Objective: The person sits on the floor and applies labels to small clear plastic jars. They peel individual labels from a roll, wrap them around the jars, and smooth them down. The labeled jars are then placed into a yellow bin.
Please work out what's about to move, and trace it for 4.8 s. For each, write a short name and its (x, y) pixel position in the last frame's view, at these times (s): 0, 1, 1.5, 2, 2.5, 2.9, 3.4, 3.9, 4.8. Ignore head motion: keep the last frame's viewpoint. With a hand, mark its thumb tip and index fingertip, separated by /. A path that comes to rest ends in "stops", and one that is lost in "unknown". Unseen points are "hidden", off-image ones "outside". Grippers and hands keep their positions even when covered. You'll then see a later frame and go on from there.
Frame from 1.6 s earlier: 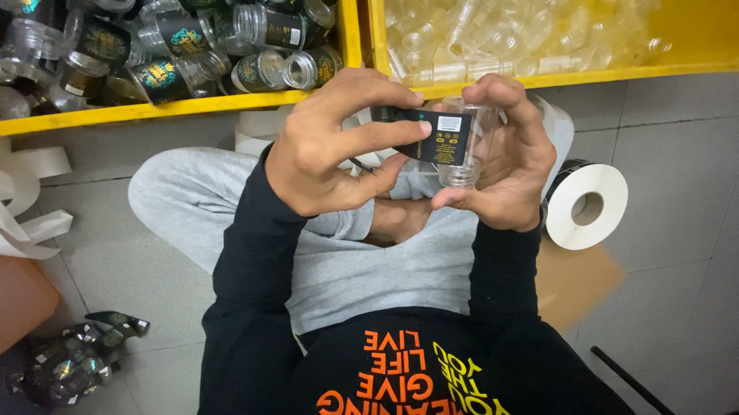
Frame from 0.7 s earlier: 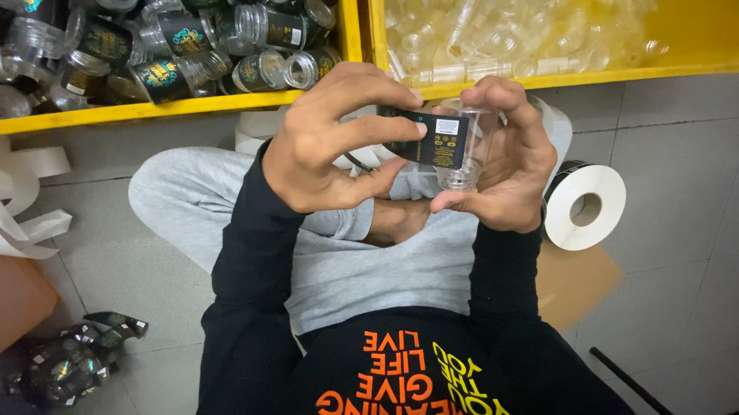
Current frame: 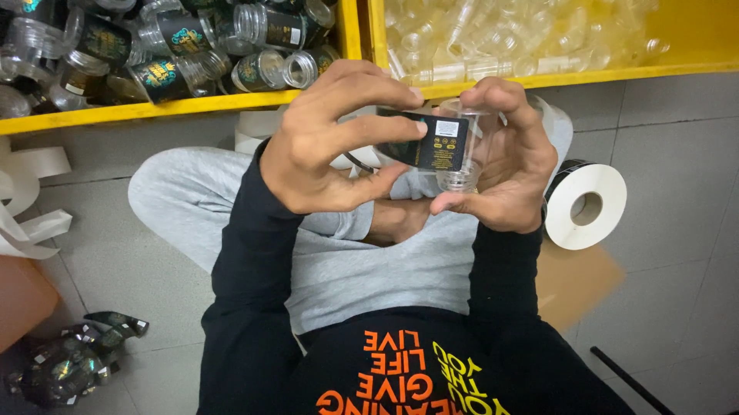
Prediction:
small clear plastic jar: (462, 145) (429, 160) (424, 163) (427, 165) (417, 169) (421, 163) (392, 138) (394, 132) (441, 106)
black label with teal and gold logo: (430, 139) (404, 154) (401, 158) (414, 172) (404, 172) (403, 158) (382, 146) (386, 134) (439, 115)
left hand: (401, 169)/(414, 131) (434, 180)/(419, 135) (436, 184)/(409, 144) (435, 164)/(410, 143) (440, 177)/(402, 146) (437, 167)/(402, 133) (420, 104)/(388, 104) (415, 96)/(392, 85) (410, 132)/(377, 123)
right hand: (436, 205)/(493, 99) (407, 228)/(437, 128) (405, 226)/(428, 127) (404, 222)/(432, 127) (396, 227)/(416, 135) (423, 208)/(417, 106) (409, 160)/(442, 93) (410, 165)/(439, 118) (475, 147)/(481, 106)

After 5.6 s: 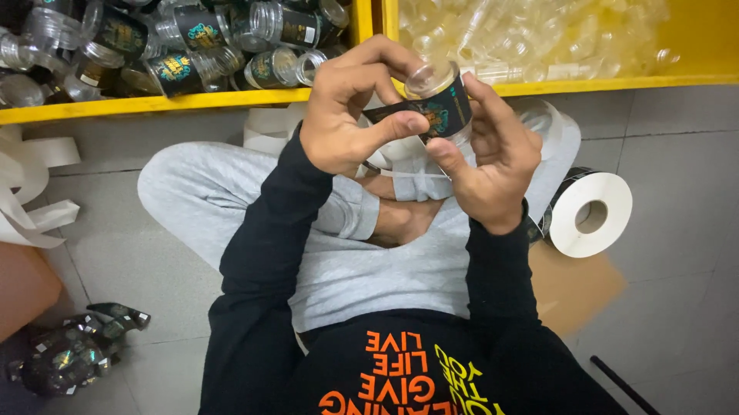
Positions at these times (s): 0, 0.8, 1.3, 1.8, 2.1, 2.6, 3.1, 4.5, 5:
small clear plastic jar: (441, 101) (469, 109) (450, 122) (433, 140) (441, 126) (459, 111) (466, 89) (449, 135) (438, 86)
black label with teal and gold logo: (436, 113) (460, 124) (452, 129) (435, 146) (443, 129) (450, 108) (455, 89) (451, 151) (442, 89)
left hand: (425, 130)/(393, 121) (417, 134)/(409, 117) (422, 136)/(405, 124) (417, 162)/(416, 79) (419, 158)/(428, 93) (437, 138)/(432, 68) (454, 124)/(434, 64) (451, 141)/(449, 107) (414, 73)/(411, 75)
right hand: (426, 151)/(467, 81) (476, 161)/(489, 89) (480, 162)/(455, 99) (478, 158)/(426, 156) (485, 142)/(436, 139) (510, 125)/(476, 77) (477, 137)/(494, 66) (472, 121)/(456, 84) (499, 135)/(486, 151)

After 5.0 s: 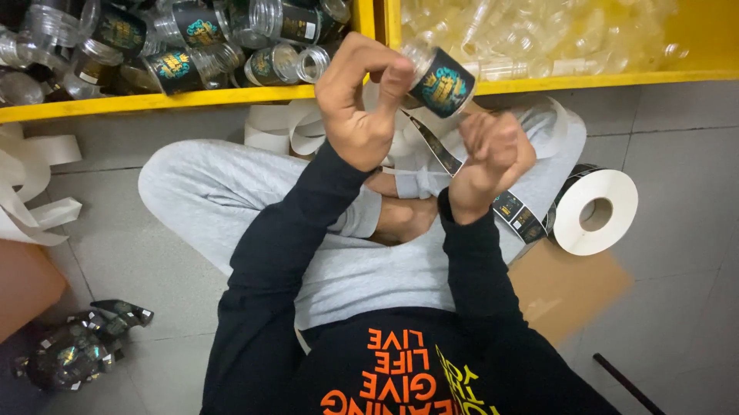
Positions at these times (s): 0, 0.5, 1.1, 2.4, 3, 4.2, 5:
small clear plastic jar: (439, 81) (450, 95) (444, 96) (438, 88) (447, 82) (404, 14) (402, 17)
black label with teal and gold logo: (443, 84) (461, 96) (455, 97) (449, 93) (460, 85) (414, 12) (413, 17)
left hand: (414, 68)/(411, 71) (458, 133)/(432, 96) (442, 116)/(427, 101) (434, 97)/(435, 96) (449, 106)/(433, 102) (399, 32)/(404, 20) (390, 50)/(396, 30)
right hand: (501, 131)/(489, 148) (474, 92)/(469, 115) (478, 101)/(461, 126) (457, 109)/(443, 112) (489, 88)/(459, 107) (418, 23)/(427, 40) (415, 24)/(434, 49)

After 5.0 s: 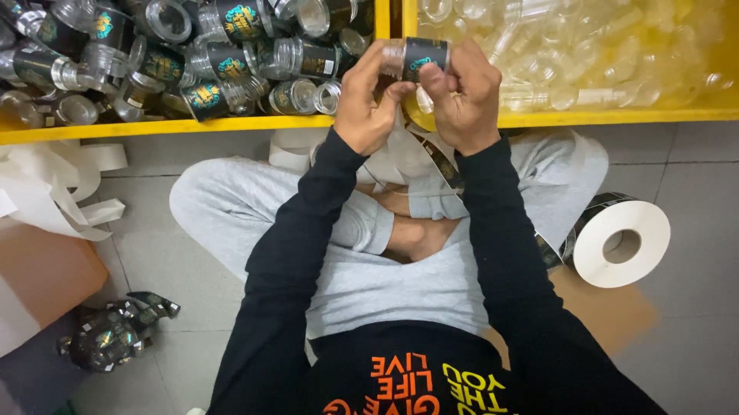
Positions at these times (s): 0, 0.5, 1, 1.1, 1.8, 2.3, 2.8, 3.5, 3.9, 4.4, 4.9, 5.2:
white backing strip with black labels: (443, 165) (443, 165) (443, 165) (443, 165) (443, 165) (443, 165) (443, 165) (443, 165) (443, 165) (454, 196) (491, 222) (498, 210)
black label with teal and gold logo: hidden hidden hidden hidden hidden hidden hidden hidden hidden (442, 176) (458, 194) (462, 188)
left hand: (405, 87)/(410, 70) (419, 78)/(413, 69) (407, 80)/(414, 52) (407, 83)/(416, 63) (422, 86)/(419, 54) (416, 80)/(408, 38) (418, 95)/(416, 61) (159, 35)/(165, 21) (359, 150)/(354, 126) (408, 201)/(409, 194) (411, 211)/(421, 181) (425, 224)/(435, 214)
right hand: (426, 68)/(447, 88) (433, 70)/(436, 82) (425, 72)/(430, 72) (425, 77)/(427, 69) (426, 75)/(437, 68) (428, 84)/(441, 82) (435, 76)/(435, 81) (411, 75)/(425, 87) (447, 124)/(461, 131) (468, 215)/(470, 206) (539, 219)/(542, 211) (558, 216)/(562, 204)

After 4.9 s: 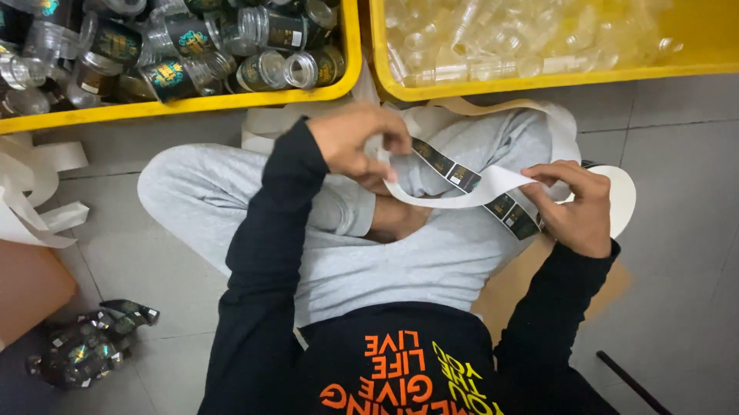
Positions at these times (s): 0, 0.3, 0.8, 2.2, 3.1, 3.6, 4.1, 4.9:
white backing strip with black labels: (476, 190) (481, 179) (459, 140) (439, 24) (436, 20) (434, 32) stops
black label with teal and gold logo: (441, 165) (445, 161) (409, 135) outside outside outside (429, 9) (416, 7)
left hand: (396, 184)/(404, 153) (411, 201)/(420, 191) (376, 127)/(397, 117) outside (448, 68)/outside (448, 63)/outside (445, 45)/outside (435, 28)/(428, 1)
right hand: (521, 185)/(524, 176) (539, 180)/(543, 169) (501, 173)/(509, 152) (454, 29)/(450, 2) (446, 35)/outside (439, 27)/outside (434, 29)/outside (429, 36)/outside

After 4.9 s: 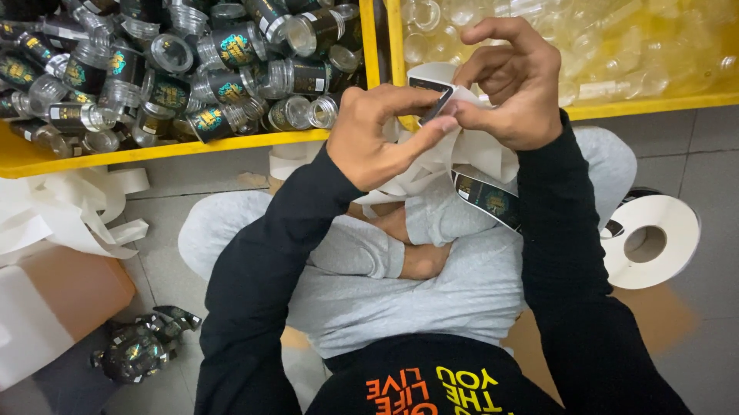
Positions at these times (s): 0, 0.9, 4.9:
white backing strip with black labels: (457, 106) (428, 72) (515, 79)
black label with teal and gold logo: (432, 99) (359, 58) hidden
left hand: (446, 126)/(440, 100) (314, 51)/(331, 57) (344, 59)/(306, 28)
right hand: (449, 113)/(472, 38) (463, 95)/(488, 24) (575, 88)/(646, 55)

